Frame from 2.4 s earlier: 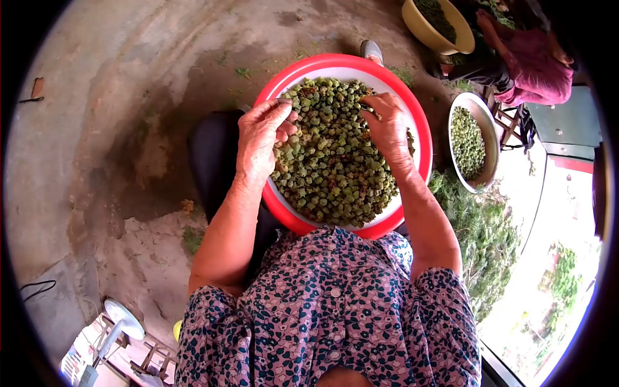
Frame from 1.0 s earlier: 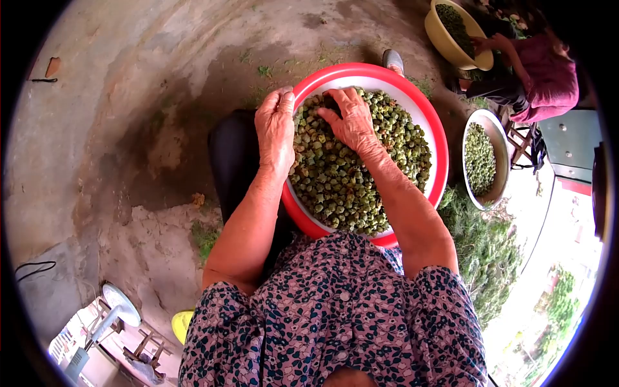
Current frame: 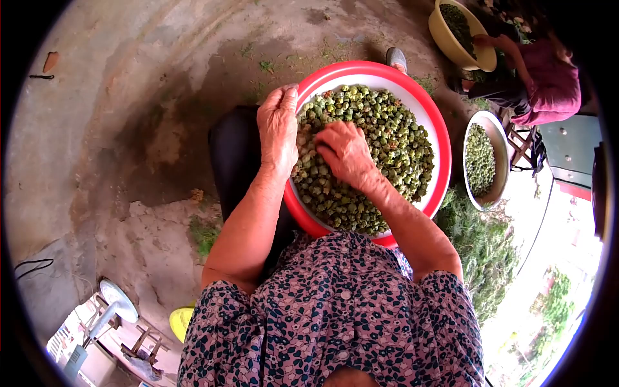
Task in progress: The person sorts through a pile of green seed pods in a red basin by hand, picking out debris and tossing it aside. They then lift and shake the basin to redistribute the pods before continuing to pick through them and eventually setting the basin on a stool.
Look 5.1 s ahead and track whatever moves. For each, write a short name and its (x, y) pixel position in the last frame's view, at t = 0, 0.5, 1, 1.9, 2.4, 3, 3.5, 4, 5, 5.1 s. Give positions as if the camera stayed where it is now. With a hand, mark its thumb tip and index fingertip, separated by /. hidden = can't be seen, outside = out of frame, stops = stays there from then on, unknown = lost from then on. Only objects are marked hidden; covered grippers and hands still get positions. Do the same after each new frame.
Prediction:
left hand: (291, 86)/(300, 87) (294, 87)/(298, 85) (294, 86)/(304, 89) (322, 112)/(309, 88) (292, 99)/(289, 86) (294, 94)/(289, 82) (294, 94)/(292, 85) (295, 94)/(292, 85) (339, 133)/(339, 107) (338, 144)/(340, 119)
right hand: (321, 151)/(318, 136) (319, 103)/(322, 97) (314, 100)/(315, 93) (341, 72)/(337, 75) (333, 73)/(328, 68) (308, 109)/(319, 111) (306, 114)/(310, 106) (313, 119)/(317, 114) (350, 123)/(348, 123) (356, 129)/(354, 129)

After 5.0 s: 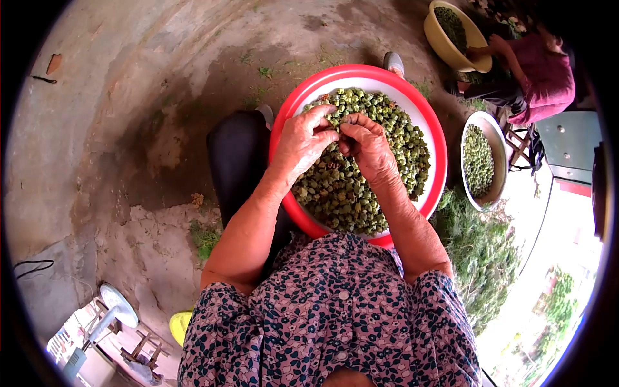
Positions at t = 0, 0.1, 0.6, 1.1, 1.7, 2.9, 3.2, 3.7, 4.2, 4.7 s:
left hand: (334, 136)/(333, 110) (332, 147)/(334, 121) (313, 112)/(314, 103) (291, 96)/(292, 87) (291, 93)/(294, 86) (294, 98)/(288, 84) (295, 107)/(284, 88) (290, 105)/(288, 86) (306, 87)/(305, 71) (305, 86)/(301, 72)
right hand: (344, 125)/(342, 125) (350, 131)/(348, 131) (465, 163)/(467, 160) (342, 112)/(340, 102) (307, 150)/(307, 131) (439, 135)/(443, 132) (432, 136)/(435, 137) (433, 148)/(437, 144) (438, 153)/(441, 150) (452, 145)/(460, 138)

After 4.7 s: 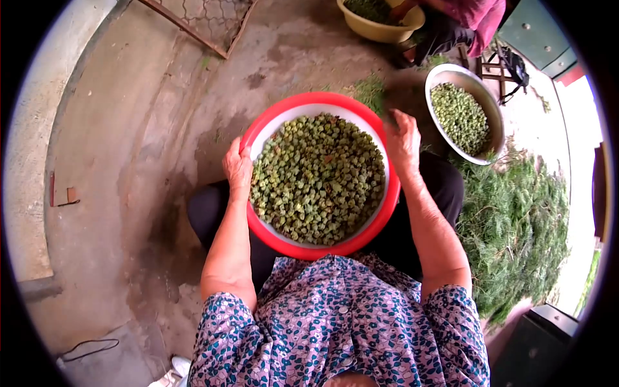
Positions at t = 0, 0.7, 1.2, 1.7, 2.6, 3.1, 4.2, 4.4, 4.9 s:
left hand: (246, 148)/(240, 138) (344, 161)/(341, 146) (314, 202)/(307, 190) (316, 148)/(310, 140) (305, 147)/(304, 138) (304, 151)/(303, 151) (212, 142)/(213, 139) (244, 131)/(246, 119) (301, 155)/(297, 143)
right hand: (387, 124)/(392, 112) (340, 67)/(340, 61) (354, 66)/(353, 61) (354, 61)/(351, 57) (341, 71)/(340, 67) (343, 71)/(343, 69) (311, 131)/(302, 121) (320, 98)/(317, 91) (331, 86)/(329, 83)

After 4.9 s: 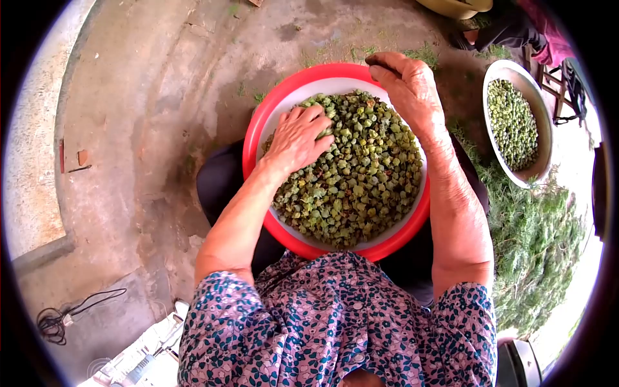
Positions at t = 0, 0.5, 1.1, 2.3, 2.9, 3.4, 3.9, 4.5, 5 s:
left hand: (327, 138)/(324, 123) (307, 139)/(304, 122) (320, 161)/(319, 146) (331, 161)/(329, 139) (368, 109)/(376, 99) (339, 113)/(342, 109) (321, 127)/(327, 128) (318, 160)/(318, 159) (308, 157)/(307, 140)
right hand: (375, 67)/(373, 61) (380, 63)/(378, 55) (376, 62)/(373, 55) (389, 56)/(386, 50) (385, 54)/(383, 48) (363, 95)/(355, 77) (344, 113)/(340, 104) (335, 113)/(334, 104) (331, 127)/(322, 123)

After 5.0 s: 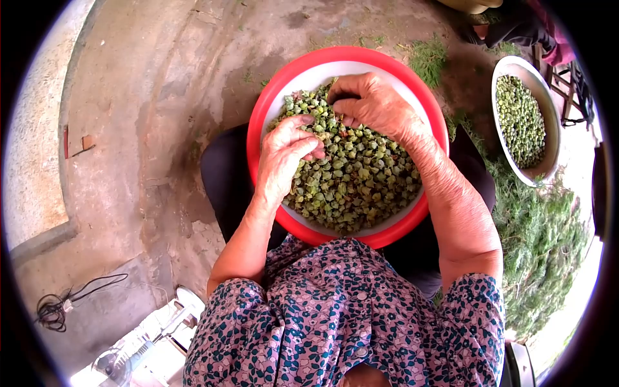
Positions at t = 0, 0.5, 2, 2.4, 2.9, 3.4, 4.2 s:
left hand: (314, 138)/(313, 121) (311, 137)/(309, 113) (308, 112)/(308, 115) (301, 122)/(302, 122) (239, 97)/(231, 84) (355, 104)/(363, 100) (410, 129)/(406, 117)
right hand: (338, 108)/(329, 104) (333, 129)/(324, 120) (360, 73)/(354, 70) (319, 136)/(317, 131) (370, 63)/(365, 59) (415, 38)/(409, 35) (429, 31)/(422, 27)

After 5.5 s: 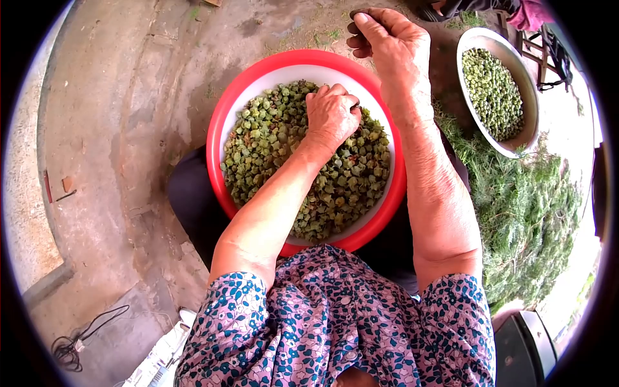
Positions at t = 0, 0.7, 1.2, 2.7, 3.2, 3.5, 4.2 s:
left hand: (355, 110)/(355, 106) (315, 103)/(316, 95) (233, 105)/(236, 100) (303, 113)/(305, 111) (286, 95)/(291, 93) (253, 94)/(256, 93) (321, 91)/(325, 92)
right hand: (362, 15)/(352, 19) (323, 67)/(320, 56) (296, 118)/(280, 100) (324, 43)/(318, 39) (308, 83)/(302, 66) (289, 96)/(281, 87) (344, 30)/(335, 25)

